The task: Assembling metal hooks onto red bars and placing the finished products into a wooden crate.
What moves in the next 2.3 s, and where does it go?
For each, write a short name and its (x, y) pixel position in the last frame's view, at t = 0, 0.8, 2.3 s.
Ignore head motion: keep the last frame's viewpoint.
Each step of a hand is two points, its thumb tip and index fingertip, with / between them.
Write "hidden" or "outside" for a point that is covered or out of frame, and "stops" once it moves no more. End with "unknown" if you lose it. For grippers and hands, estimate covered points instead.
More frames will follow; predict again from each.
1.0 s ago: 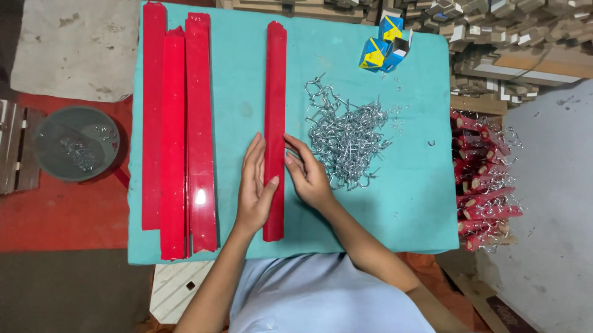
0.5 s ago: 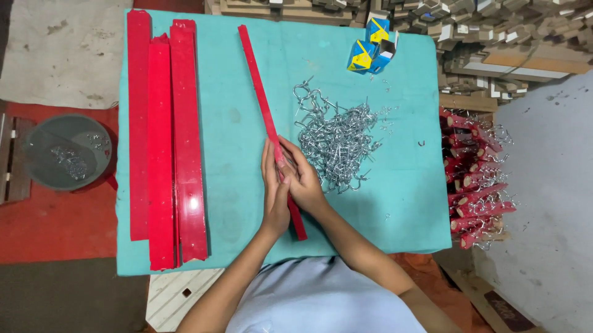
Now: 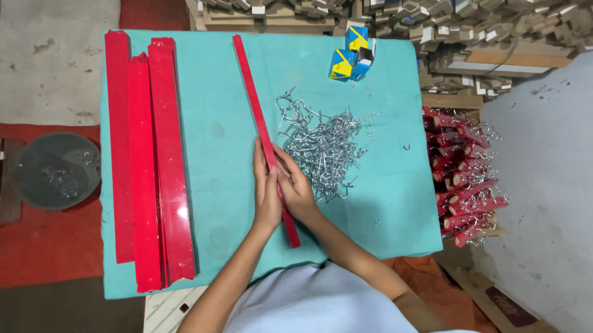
long red bar: (266, 142) (273, 147) (284, 159)
left hand: (273, 167)/(259, 140) (275, 152)/(262, 124) (284, 169)/(278, 138)
right hand: (275, 174)/(271, 150) (281, 182)/(282, 157) (373, 96)/(372, 93)

